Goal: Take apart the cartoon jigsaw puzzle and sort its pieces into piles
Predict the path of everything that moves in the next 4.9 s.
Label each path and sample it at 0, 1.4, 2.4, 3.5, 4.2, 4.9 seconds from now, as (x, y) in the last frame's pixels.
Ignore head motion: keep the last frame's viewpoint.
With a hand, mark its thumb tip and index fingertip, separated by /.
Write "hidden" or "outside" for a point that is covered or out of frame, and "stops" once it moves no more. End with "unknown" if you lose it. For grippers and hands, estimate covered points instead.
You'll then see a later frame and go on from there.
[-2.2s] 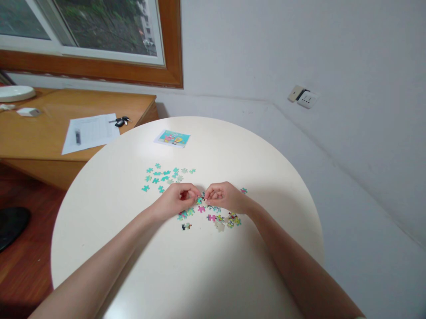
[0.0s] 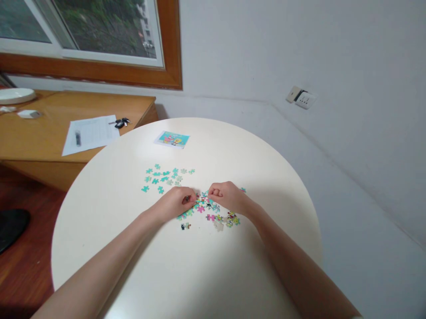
mint green puzzle piece: hidden hidden hidden (198, 195) (198, 193) (187, 179)
left hand: (193, 202)/(193, 206) (193, 201)/(192, 207) (195, 201)/(192, 206) (200, 191)/(197, 202) (200, 196)/(202, 193) (189, 180)/(182, 187)
right hand: (211, 197)/(211, 200) (223, 225)/(218, 223) (218, 215)/(218, 214) (204, 195)/(198, 198) (206, 192)/(196, 193) (203, 195)/(194, 186)

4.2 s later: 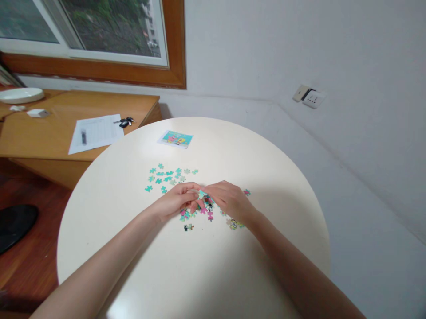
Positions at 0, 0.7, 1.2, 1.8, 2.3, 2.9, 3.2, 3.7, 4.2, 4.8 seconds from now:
mint green puzzle piece: (202, 194) (190, 179) (187, 179) (190, 183) (190, 181) (191, 183) (191, 184) (193, 180) stops
left hand: (203, 197)/(206, 194) (192, 181)/(186, 187) (185, 181)/(184, 188) (188, 184)/(189, 191) (187, 183)/(190, 185) (184, 187)/(193, 186) (180, 186)/(190, 184) (177, 183)/(186, 181) (168, 174)/(173, 172) (173, 177)/(174, 182)
right hand: (210, 193)/(199, 193) (207, 196)/(198, 186) (206, 198)/(198, 188) (201, 200)/(194, 188) stops

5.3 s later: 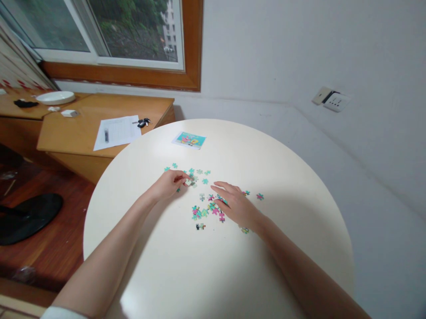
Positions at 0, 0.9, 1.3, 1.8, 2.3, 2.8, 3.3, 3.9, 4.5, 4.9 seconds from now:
left hand: (186, 180)/(190, 183) (191, 186)/(190, 191) (195, 192)/(192, 197) (193, 189)/(191, 194) stops
right hand: (216, 199)/(208, 189) (237, 195)/(235, 198) (250, 224)/(244, 217) (259, 216)/(253, 215) (256, 220)/(248, 213) (250, 213)/(250, 215) (245, 217)/(245, 217) (252, 219)/(241, 220) (245, 201)/(241, 205) (235, 208)/(234, 203)

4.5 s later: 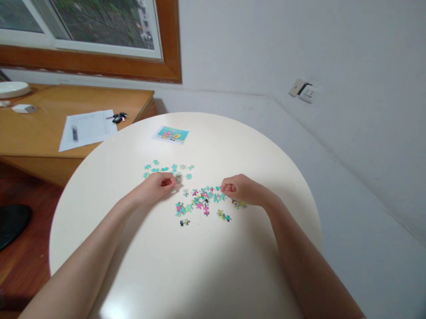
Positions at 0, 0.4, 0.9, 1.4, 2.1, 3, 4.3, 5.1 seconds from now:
teal puzzle piece: hidden hidden (215, 196) (215, 196) (214, 196) (209, 194) (203, 191) (196, 192)
left hand: (177, 186)/(173, 191) (175, 186)/(173, 190) (176, 185)/(174, 190) (175, 182)/(175, 187) (174, 180)/(176, 185) (168, 182)/(170, 183) (172, 181)/(171, 184) (198, 199)/(199, 191)
right hand: (228, 193)/(224, 197) (218, 200)/(218, 195) (220, 190)/(221, 191) (221, 190)/(221, 190) (218, 200)/(218, 196) (215, 198)/(215, 198) (206, 190)/(205, 190) (196, 193)/(203, 190)

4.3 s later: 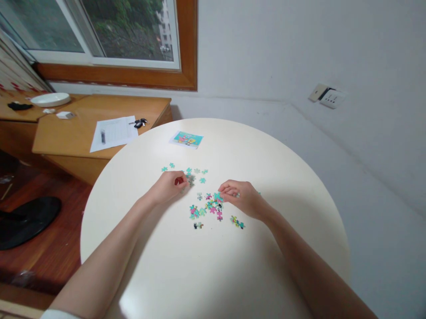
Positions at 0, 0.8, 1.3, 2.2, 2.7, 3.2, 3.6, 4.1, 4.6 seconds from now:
teal puzzle piece: (218, 196) (211, 196) (208, 193) (176, 178) (172, 180) (171, 180) hidden hidden hidden
pink puzzle piece: (220, 216) (220, 216) (220, 216) (220, 216) (220, 216) (220, 216) (220, 216) (221, 217) (229, 217)
left hand: (188, 183)/(187, 187) (213, 203)/(214, 196) (209, 197)/(212, 191) (174, 182)/(171, 186) (171, 190)/(169, 191) (171, 190)/(168, 191) (175, 188)/(170, 189) (213, 210)/(210, 207) (209, 211)/(210, 209)
right hand: (221, 195)/(219, 195) (212, 197)/(218, 194) (217, 192)/(221, 191) (218, 192)/(222, 191) (217, 191)/(221, 191) (220, 189)/(222, 190) (225, 198)/(222, 194) (217, 210)/(215, 209) (231, 208)/(228, 211)

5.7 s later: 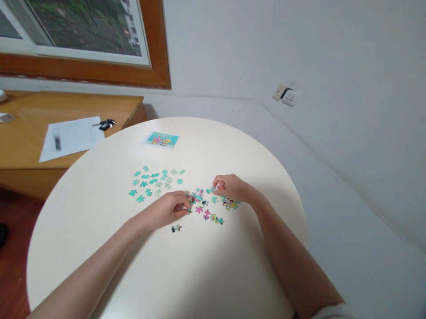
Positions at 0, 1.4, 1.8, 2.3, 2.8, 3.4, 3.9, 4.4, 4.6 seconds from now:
turquoise puzzle piece: hidden (243, 192) (235, 181) (228, 178) (194, 200) (190, 197) stops
left hand: (188, 211)/(188, 213) (196, 216)/(202, 205) (195, 213)/(201, 210) (196, 207)/(195, 212) (197, 204)/(198, 202) (190, 198)/(191, 204) stops
right hand: (216, 193)/(215, 190) (240, 191)/(239, 192) (237, 183)/(236, 184) (229, 183)/(227, 183) (197, 201)/(197, 195) (228, 199)/(228, 198) (234, 199)/(229, 197) (234, 208)/(227, 202) (233, 205)/(228, 200)

